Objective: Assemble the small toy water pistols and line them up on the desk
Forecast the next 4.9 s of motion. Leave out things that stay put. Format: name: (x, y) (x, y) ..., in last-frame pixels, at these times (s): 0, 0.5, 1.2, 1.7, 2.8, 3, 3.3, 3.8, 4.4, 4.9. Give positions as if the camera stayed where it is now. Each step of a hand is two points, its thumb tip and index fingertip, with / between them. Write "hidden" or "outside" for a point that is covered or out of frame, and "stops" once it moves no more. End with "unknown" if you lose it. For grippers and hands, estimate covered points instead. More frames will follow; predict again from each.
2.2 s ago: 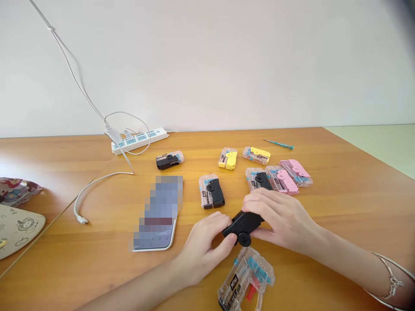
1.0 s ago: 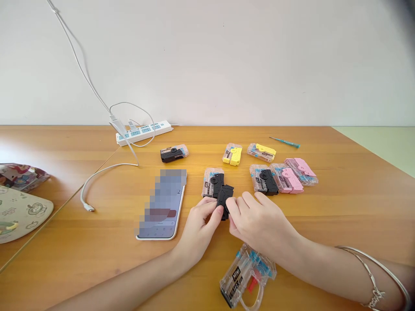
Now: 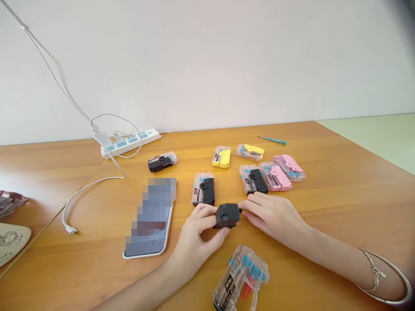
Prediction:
black plastic pistol grip: (228, 215) (228, 239) (221, 237) (219, 238) (220, 233) (222, 233) (222, 233) (222, 233) (230, 242) (229, 244)
small black round cap: hidden (235, 225) (229, 226) hidden hidden (245, 214) (248, 216) (250, 209) (242, 234) (237, 239)
left hand: (225, 226)/(237, 227) (221, 227)/(238, 241) (222, 231)/(232, 243) (222, 233)/(225, 246) (220, 226)/(232, 240) (222, 228)/(234, 236) (222, 229)/(234, 238) (222, 226)/(234, 239) (231, 241)/(240, 239) (230, 241)/(240, 239)
right hand: (247, 207)/(242, 211) (243, 228)/(235, 227) (236, 227)/(236, 229) (237, 229)/(235, 234) (243, 210)/(242, 219) (249, 211)/(242, 211) (246, 215)/(244, 214) (251, 210)/(252, 206) (236, 237)/(248, 236) (234, 238)/(243, 236)

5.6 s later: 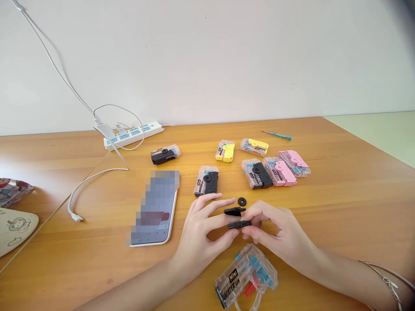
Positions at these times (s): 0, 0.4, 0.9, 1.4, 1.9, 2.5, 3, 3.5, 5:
black plastic pistol grip: (237, 219) (234, 211) (225, 197) (233, 204) (232, 203) (234, 207) (233, 211) (235, 212) (254, 200)
small black round cap: (242, 201) (242, 201) (242, 201) (243, 209) (245, 220) (241, 218) (241, 221) (240, 225) (251, 209)
small black round cap: (244, 224) (241, 210) hidden hidden hidden hidden hidden hidden hidden
left hand: (233, 226)/(244, 222) (236, 234)/(246, 221) (220, 208)/(232, 210) (225, 215)/(233, 228) (226, 215)/(230, 228) (232, 224)/(231, 235) (236, 227)/(227, 237) (231, 226)/(224, 240) (254, 291)/(263, 250)
right hand: (243, 225)/(247, 226) (254, 213)/(247, 223) (253, 203)/(241, 203) (248, 203)/(245, 209) (253, 219)/(251, 225) (247, 218)/(244, 223) (243, 221)/(247, 224) (241, 225)/(249, 233) (255, 202)/(251, 194)

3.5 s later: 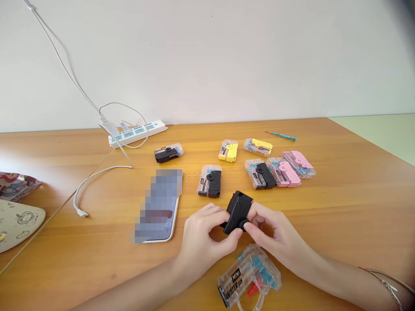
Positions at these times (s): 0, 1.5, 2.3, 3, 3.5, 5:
black plastic pistol grip: (238, 212) (258, 200) (256, 218) (254, 228) stops
clear water pistol body: (249, 276) (252, 270) (226, 219) (226, 230) (229, 237) (232, 236)
small black round cap: (244, 225) (255, 208) (247, 224) (243, 233) (246, 237) (245, 234)
left hand: (235, 226)/(227, 239) (257, 291)/(266, 250) (231, 207)/(220, 200) (228, 212)/(226, 202) (232, 216)/(231, 206) (228, 211)/(231, 205)
right hand: (245, 225)/(253, 233) (259, 202)/(255, 194) (251, 225)/(248, 219) (245, 236)/(245, 233) (247, 234)/(247, 236) (246, 229)/(244, 229)

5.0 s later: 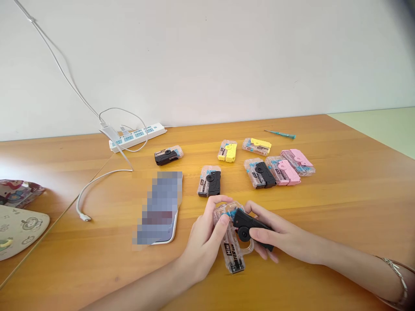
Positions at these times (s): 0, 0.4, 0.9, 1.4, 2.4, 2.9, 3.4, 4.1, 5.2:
black plastic pistol grip: (252, 229) (253, 225) (253, 225) (263, 223) (242, 180) stops
clear water pistol body: (231, 236) (239, 224) (239, 226) (249, 215) (234, 181) (232, 177) stops
small black round cap: (244, 233) (244, 226) hidden hidden (239, 178) (234, 174) stops
clear water pistol body: (205, 181) (205, 181) (205, 181) (206, 181) (209, 199) (228, 210) (231, 220) (236, 257) (233, 259)
black plastic pistol grip: (214, 182) (214, 182) (214, 182) (215, 184) (220, 202) (241, 214) (250, 223) (259, 239) (251, 237)
left hand: (227, 212)/(230, 205) (235, 224)/(230, 197) (236, 218)/(230, 196) (206, 188)/(214, 176) (211, 218)/(216, 185) (228, 229)/(230, 190) (231, 244)/(235, 206) (246, 252)/(246, 217) (232, 221)/(241, 228)
right hand: (245, 229)/(244, 229) (247, 224)/(242, 218) (249, 241)/(233, 219) (257, 220)/(243, 209) (254, 203)/(238, 197) (251, 216)/(246, 199) (253, 222)/(236, 201) (256, 223)/(243, 216) (255, 229)/(247, 224)

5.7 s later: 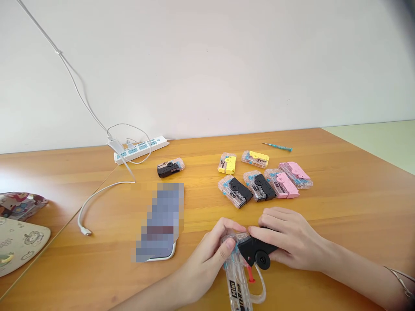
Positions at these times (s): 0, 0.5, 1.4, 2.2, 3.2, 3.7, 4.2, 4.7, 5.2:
clear water pistol body: (239, 273) (242, 273) (247, 273) (253, 276) (252, 272) (252, 272) (254, 278) (254, 276) (251, 265)
black plastic pistol grip: (257, 250) (255, 243) (257, 243) (258, 247) (258, 242) (258, 243) (261, 248) (263, 249) (262, 243)
left hand: (235, 238)/(243, 237) (233, 230)/(247, 232) (240, 239)/(244, 235) (242, 262)/(243, 246) (240, 260)/(244, 248) (241, 258)/(243, 249) (250, 267)/(244, 252) (253, 270)/(248, 255) (242, 256)/(239, 230)
right hand: (262, 247)/(253, 238) (255, 239)/(253, 234) (261, 234)/(255, 233) (256, 240)/(255, 238) (255, 244)/(252, 232) (258, 247)/(253, 231) (252, 256)/(246, 244) (256, 254)/(251, 243) (263, 241)/(254, 230)

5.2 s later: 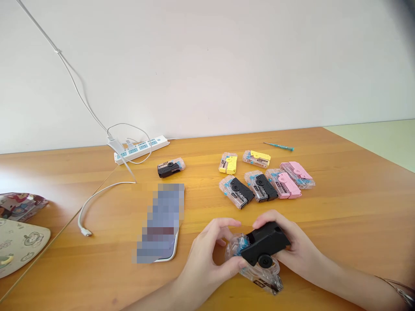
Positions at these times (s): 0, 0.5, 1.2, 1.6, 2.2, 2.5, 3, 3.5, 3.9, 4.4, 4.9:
clear water pistol body: (254, 268) (236, 257) (243, 262) (244, 259) (238, 249) (237, 241) (238, 245) (231, 247) stops
black plastic pistol grip: (265, 244) (269, 250) (259, 258) (256, 253) (265, 230) (262, 231) (259, 228) (260, 249) (257, 245) (246, 234) (230, 225)
left hand: (244, 258)/(241, 231) (245, 259)/(247, 248) (240, 252)/(235, 275) (238, 248)/(236, 270) (234, 248)/(237, 248) (228, 251)/(243, 246) (244, 264)/(245, 246) (244, 252)/(242, 241) (247, 260)/(241, 267) (242, 245)/(246, 264) (230, 238)/(234, 260)
right hand: (265, 243)/(257, 232) (271, 237)/(252, 242) (269, 257)/(251, 251) (266, 251)/(250, 249) (261, 225)/(253, 225) (257, 211)/(251, 226) (256, 238)/(245, 222) (255, 263)/(251, 246) (258, 248)/(254, 232) (259, 252)/(260, 249) (249, 233)/(245, 232)

